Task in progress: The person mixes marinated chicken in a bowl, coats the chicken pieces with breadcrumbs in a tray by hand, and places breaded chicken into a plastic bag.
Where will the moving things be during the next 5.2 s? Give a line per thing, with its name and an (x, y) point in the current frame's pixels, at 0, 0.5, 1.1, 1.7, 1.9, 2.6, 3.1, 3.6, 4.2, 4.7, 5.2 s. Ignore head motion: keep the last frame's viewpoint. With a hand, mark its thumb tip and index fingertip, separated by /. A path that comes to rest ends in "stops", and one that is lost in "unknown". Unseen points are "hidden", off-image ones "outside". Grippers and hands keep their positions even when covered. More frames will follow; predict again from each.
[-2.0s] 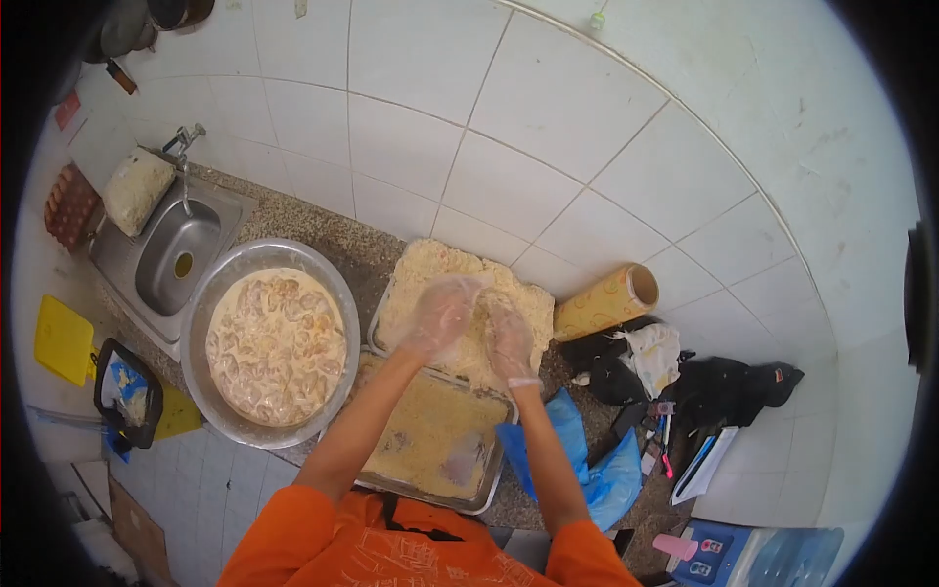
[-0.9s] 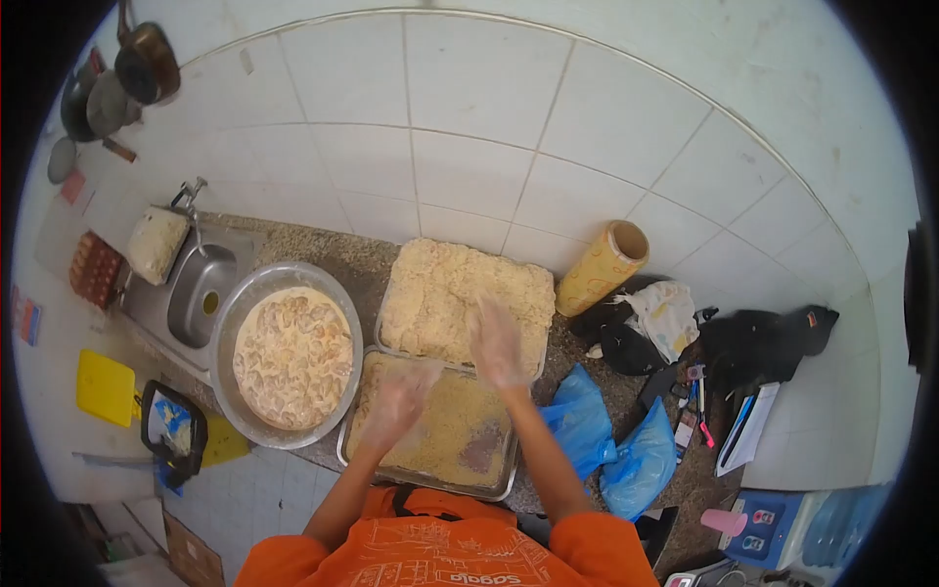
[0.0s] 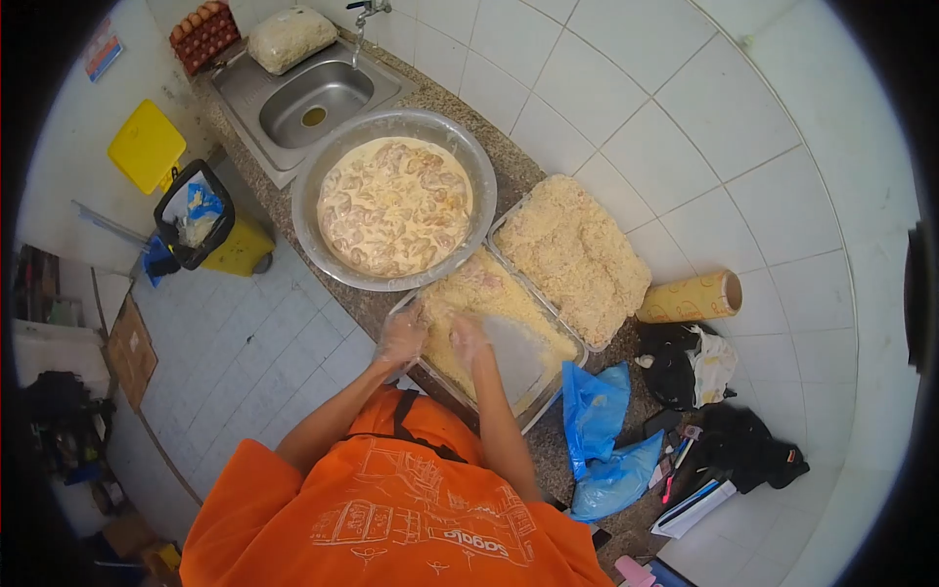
coated chicken piece: (445, 316) (524, 318) (491, 325) (505, 337) (505, 321) (500, 323) (501, 329) (514, 338) (509, 322) (612, 230) (611, 230)
left hand: (425, 321)/(422, 302) (441, 356)/(447, 344) (466, 343)/(477, 327) (492, 290)/(505, 269) (471, 297)/(476, 279) (491, 356)/(496, 342) (499, 362)/(515, 330) (469, 381)/(458, 375) (457, 331)/(460, 325) (531, 249)/(537, 236) (614, 223)/(617, 207)
right hand: (446, 310)/(451, 318) (517, 333)/(525, 321) (491, 338)/(502, 321) (484, 333)/(506, 325) (505, 331)/(515, 322) (501, 348)/(519, 330) (533, 340)/(546, 319) (492, 329)/(505, 322) (506, 335)/(517, 316) (605, 222)/(608, 208) (507, 323)/(522, 303)

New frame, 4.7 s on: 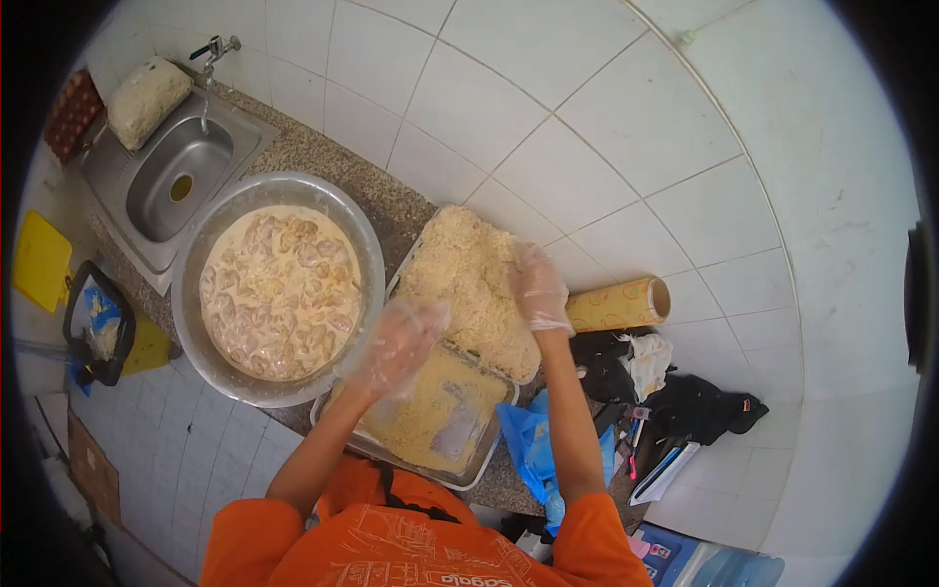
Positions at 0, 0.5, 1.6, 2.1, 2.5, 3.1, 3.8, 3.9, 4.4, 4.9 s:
coated chicken piece: (415, 383) (415, 383) (436, 375) (410, 376) (451, 391) (468, 413) (413, 386) (416, 388) (412, 384) (421, 373)
left hand: (434, 330)/(438, 313) (520, 258)/(520, 236) (385, 399)/(377, 370) (407, 435)/(402, 419) (418, 427)/(406, 421) (454, 380)/(459, 365) (364, 405)/(372, 390) (362, 407)/(367, 395) (412, 438)/(401, 428) (402, 444)/(394, 436)
right hand: (511, 267)/(512, 249) (429, 394)/(439, 370) (427, 380)/(441, 365) (409, 417)/(422, 392) (448, 402)/(449, 378) (466, 412)/(465, 399) (416, 395)/(415, 378) (418, 401)/(415, 383) (420, 424)/(428, 401) (414, 376)/(412, 366)

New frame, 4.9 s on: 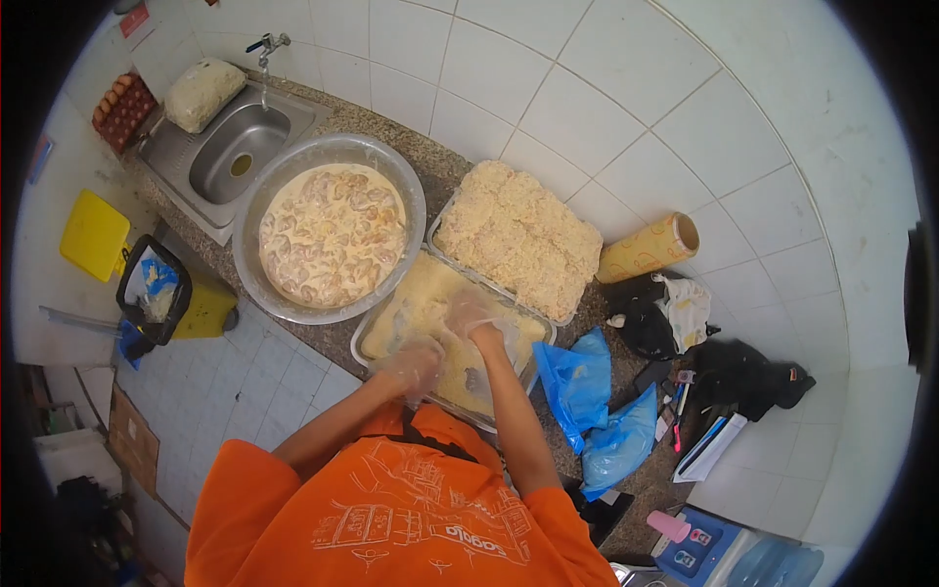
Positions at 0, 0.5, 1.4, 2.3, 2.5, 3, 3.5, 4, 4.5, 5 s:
coated chicken piece: (461, 311) (470, 312) (498, 178) (503, 182) hidden hidden hidden hidden hidden hidden
small clump of breading scraps: hidden hidden hidden hidden hidden hidden hidden hidden (398, 318) (409, 337)
left hand: (437, 375)/(430, 369) (423, 304)/(427, 297) (466, 141)/(472, 164) (503, 159)/(504, 159) (521, 182)/(512, 162) (456, 267)/(451, 257) (380, 361)/(382, 374) (352, 382)/(361, 384) (343, 387)/(354, 389) (377, 323)/(408, 325)
right hand: (453, 313)/(453, 306) (478, 326)/(473, 296) (499, 197)/(502, 181) (503, 212)/(521, 192) (501, 347)/(509, 327) (474, 307)/(472, 288) (425, 310)/(422, 309) (425, 304)/(417, 298) (399, 323)/(393, 319) (418, 337)/(404, 320)

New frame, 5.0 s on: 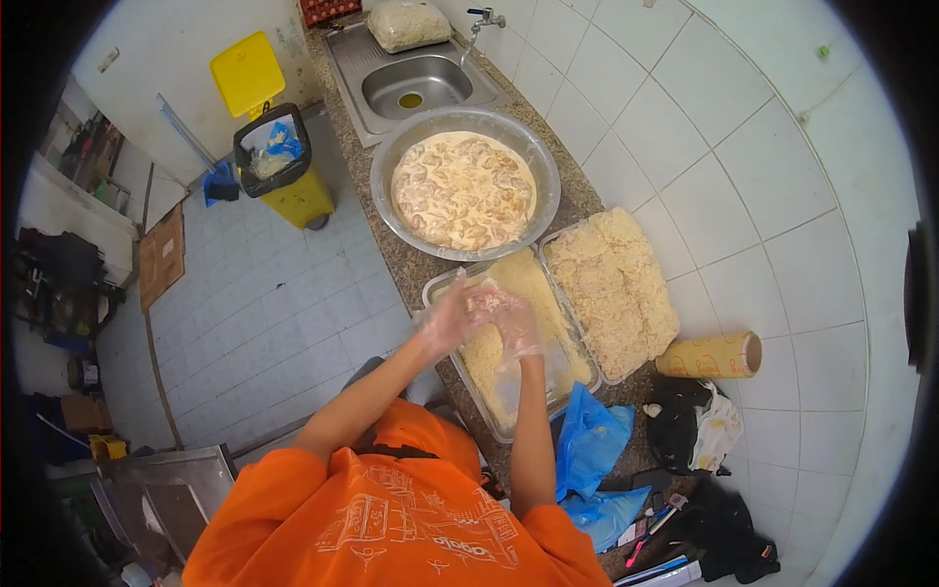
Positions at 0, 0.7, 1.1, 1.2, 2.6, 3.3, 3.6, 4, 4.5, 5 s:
coated chicken piece: hidden hidden hidden hidden hidden hidden hidden hidden (465, 196) (547, 247)
small clump of breading scraps: (484, 304) (288, 220) (276, 153) hidden hidden hidden hidden hidden hidden hidden
left hand: (467, 274)/(491, 292) (270, 204)/(285, 204) (264, 142)/(275, 146) (275, 162)/(283, 164) (367, 130)/(368, 126) (390, 121)/(392, 117) (390, 125)/(391, 119) (389, 123)/(387, 117) (391, 125)/(390, 118) (393, 129)/(391, 125)
right hand: (491, 310)/(488, 290) (543, 373)/(553, 368) (514, 273)/(525, 272) (507, 249)/(520, 247) (457, 161)/(464, 169) (476, 123)/(485, 127) (456, 179)/(464, 184) (467, 143)/(480, 148) (442, 161)/(452, 164) (521, 187)/(532, 184)

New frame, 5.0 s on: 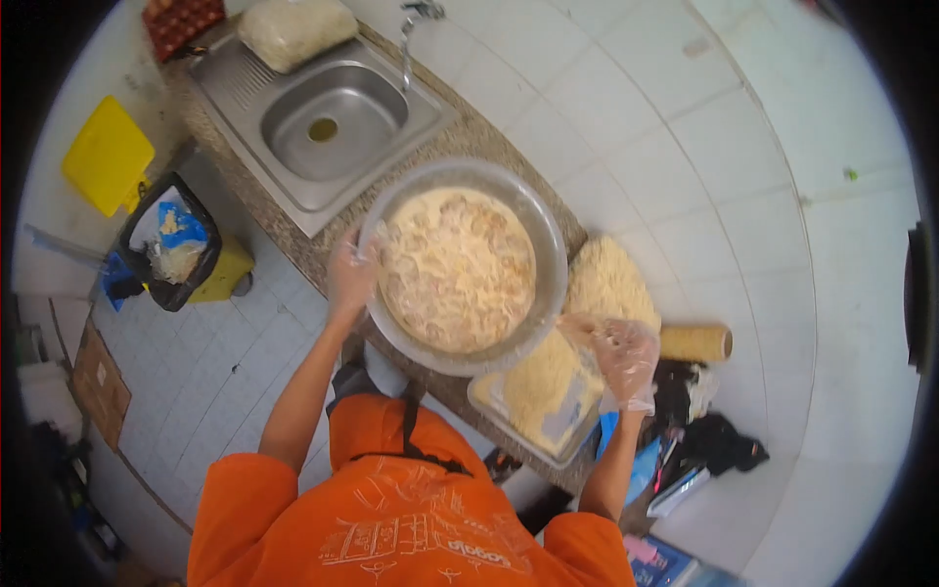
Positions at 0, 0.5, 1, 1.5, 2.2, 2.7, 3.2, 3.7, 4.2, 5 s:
coated chicken piece: (578, 329) (542, 386) stops
right hand: (595, 334)/(602, 325) (561, 354)/(563, 346) (456, 204)/(467, 211) (493, 202)/(505, 209) (495, 197)/(509, 203) (475, 204)/(489, 209) (470, 279)/(482, 279) (473, 251)/(487, 250) (466, 301)/(471, 300) (472, 253)/(495, 241)

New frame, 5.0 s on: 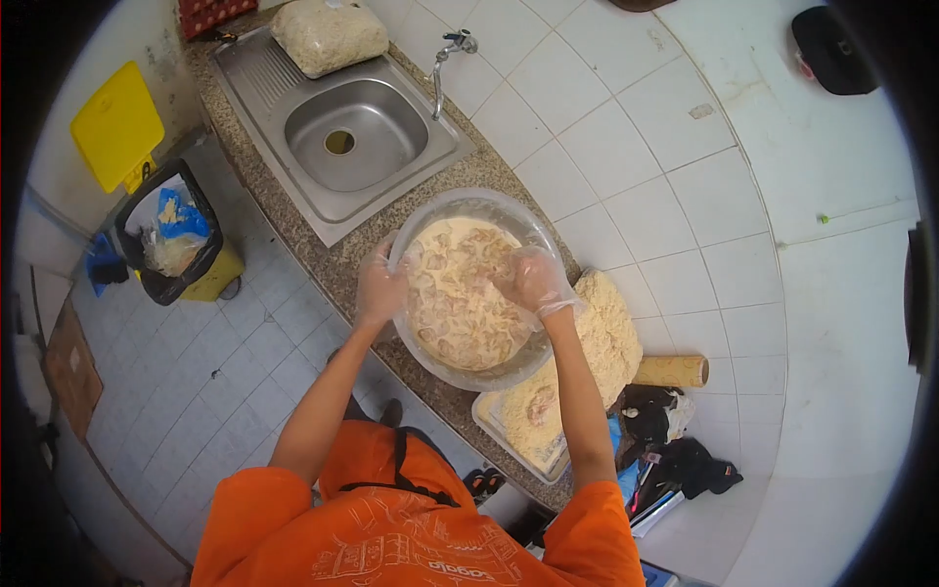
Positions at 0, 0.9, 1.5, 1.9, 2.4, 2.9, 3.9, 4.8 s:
coated chicken piece: (499, 274) (478, 291) (504, 256) (490, 275) (587, 341) (549, 397) hidden hidden
right hand: (495, 277)/(514, 268) (492, 286)/(496, 285) (511, 260)/(521, 260) (485, 273)/(498, 280) (616, 334)/(617, 338) (561, 425)/(561, 419) (477, 272)/(490, 276) (479, 269)/(495, 267)

